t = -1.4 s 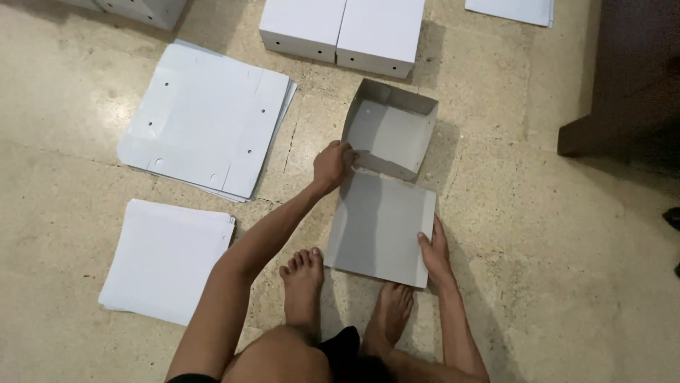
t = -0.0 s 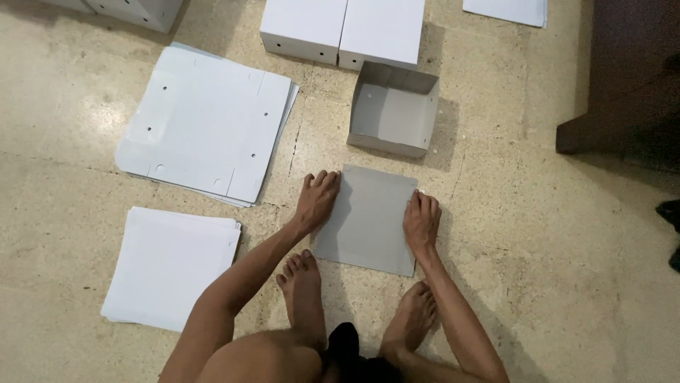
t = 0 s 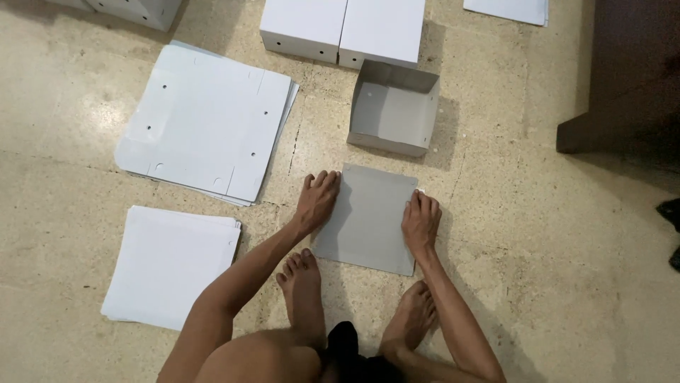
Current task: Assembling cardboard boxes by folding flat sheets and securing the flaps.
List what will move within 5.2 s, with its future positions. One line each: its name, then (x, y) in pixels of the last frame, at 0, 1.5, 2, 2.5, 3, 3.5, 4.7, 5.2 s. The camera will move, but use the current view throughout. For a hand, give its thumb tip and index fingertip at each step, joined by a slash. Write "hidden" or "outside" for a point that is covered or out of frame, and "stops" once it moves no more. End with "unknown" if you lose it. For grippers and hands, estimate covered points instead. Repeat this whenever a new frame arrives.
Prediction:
grey cardboard lid sheet: (367, 219) (363, 238) (362, 240) (361, 241) (362, 240) (360, 238) (359, 243) (363, 237)
left hand: (334, 192)/(339, 179) (339, 207)/(344, 194) (338, 187)/(341, 190) (333, 194)/(336, 195) (345, 223)/(346, 194) (345, 221)/(348, 195) (339, 232)/(338, 208) (293, 339)/(304, 342)
right hand: (407, 203)/(412, 193) (405, 220)/(399, 194) (401, 213)/(398, 197) (397, 208)/(397, 199) (382, 217)/(396, 198) (377, 213)/(389, 193) (360, 219)/(371, 200) (362, 215)/(373, 196)

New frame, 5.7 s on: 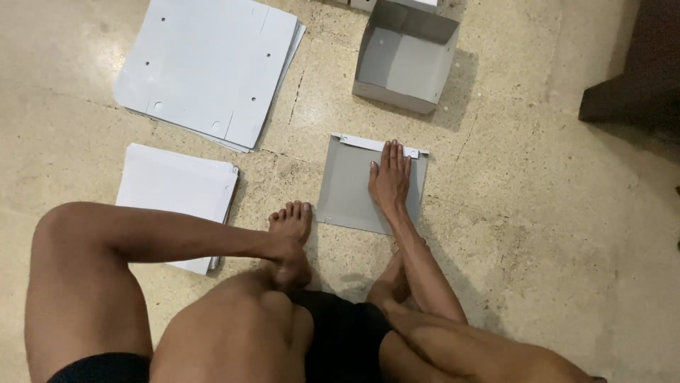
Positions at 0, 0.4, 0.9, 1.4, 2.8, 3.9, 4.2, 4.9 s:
left hand: (313, 217)/(306, 207) (315, 208)/(309, 206) (342, 236)/(345, 227) (365, 161)/(359, 129) (352, 153)/(348, 127) (352, 130)/(353, 122) (352, 129)/(355, 123) (358, 148)/(357, 138)
right hand: (373, 163)/(387, 143) (372, 161)/(387, 142) (376, 158)/(390, 139) (380, 155)/(394, 137) (371, 164)/(380, 145) (423, 147)/(425, 137) (419, 147)/(421, 138) (403, 168)/(406, 143)

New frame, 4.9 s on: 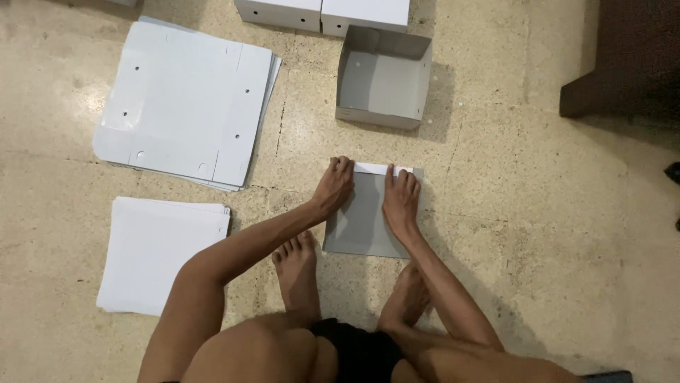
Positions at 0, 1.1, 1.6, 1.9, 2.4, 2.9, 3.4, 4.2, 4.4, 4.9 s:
grey cardboard lid sheet: (371, 210) (376, 209) (375, 197) (371, 200) (365, 203) (365, 209) stops
left hand: (345, 179)/(343, 169) (341, 195)/(345, 176) (334, 211)/(325, 201) (342, 164)/(331, 151) (329, 160)/(336, 151) (337, 160)/(338, 163) (335, 186)/(332, 182) (348, 196)/(366, 170) (345, 196)/(364, 171) (345, 201)/(361, 171)
right hand: (393, 192)/(391, 168) (370, 180)/(380, 158) (352, 186)/(364, 163) (364, 185)/(370, 165) (403, 168)/(399, 154) (406, 175)/(403, 171) (403, 188)/(402, 176) (361, 192)/(370, 171) (374, 192)/(387, 172) (381, 193)/(393, 173)

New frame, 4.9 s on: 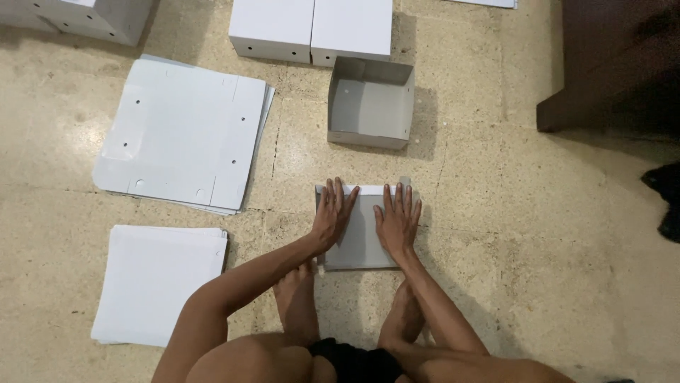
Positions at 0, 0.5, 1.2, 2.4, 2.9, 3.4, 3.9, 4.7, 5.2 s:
grey cardboard lid sheet: (364, 227) (379, 218) (375, 218) (371, 224) (373, 227) (376, 223) (372, 225) stops
left hand: (341, 215)/(356, 185) (347, 250)/(340, 228) (340, 187)/(342, 174) (344, 197)/(345, 190) (356, 203)/(366, 189) (343, 196)/(344, 189) (335, 224)/(319, 213) (332, 187)/(338, 174) (335, 200)/(339, 187)
right hand: (376, 205)/(387, 186) (362, 194)/(370, 181) (409, 192)/(413, 178) (393, 201)/(393, 186) (386, 209)/(388, 190) (381, 195)/(387, 168) (415, 202)/(427, 184) (407, 191)/(400, 178) (399, 204)/(396, 188)

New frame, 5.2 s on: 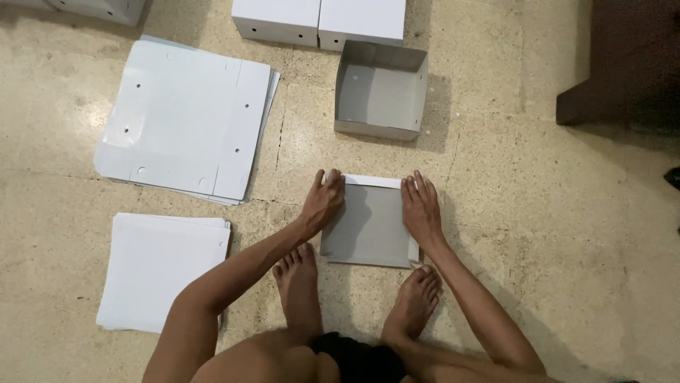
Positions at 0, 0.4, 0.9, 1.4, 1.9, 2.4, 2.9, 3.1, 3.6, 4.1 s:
grey cardboard lid sheet: (371, 221) (369, 220) (371, 227) (370, 224) (367, 229) (365, 222) (379, 195) stops
left hand: (339, 193)/(343, 179) (355, 199)/(362, 179) (347, 183)/(347, 181) (347, 176)/(345, 178) (322, 175)/(323, 169) (344, 165)/(345, 163) (342, 216)/(338, 193) (333, 222)/(325, 206) (334, 221)/(334, 217) (332, 225)/(329, 227)
right hand: (405, 198)/(402, 182) (365, 199)/(369, 180) (414, 199)/(416, 178) (423, 196)/(418, 186) (417, 194)/(414, 182) (414, 197)/(411, 194) (416, 237)/(416, 240) (408, 236)/(411, 238) stops

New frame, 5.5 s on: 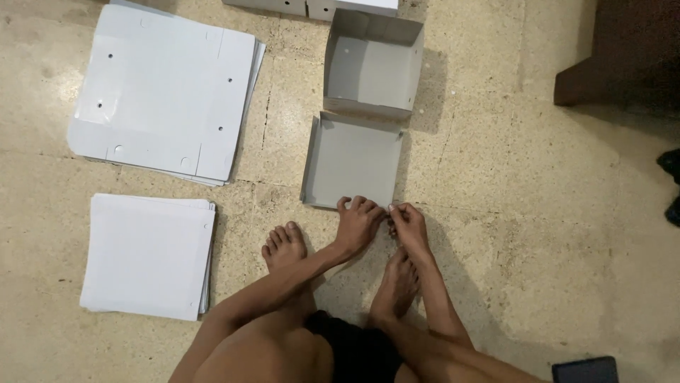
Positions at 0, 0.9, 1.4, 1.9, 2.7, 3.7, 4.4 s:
left hand: (382, 217)/(382, 215) (373, 217)/(377, 211) (371, 218)/(378, 212) (371, 218)/(376, 214) (360, 222)/(366, 206) (312, 200)/(305, 209) (314, 195)/(307, 205)
right hand: (392, 208)/(389, 215) (384, 213)/(380, 217) (382, 210)/(378, 214) (382, 210)/(378, 215) (386, 215)/(391, 225) (396, 218)/(404, 229) (396, 212)/(404, 225)

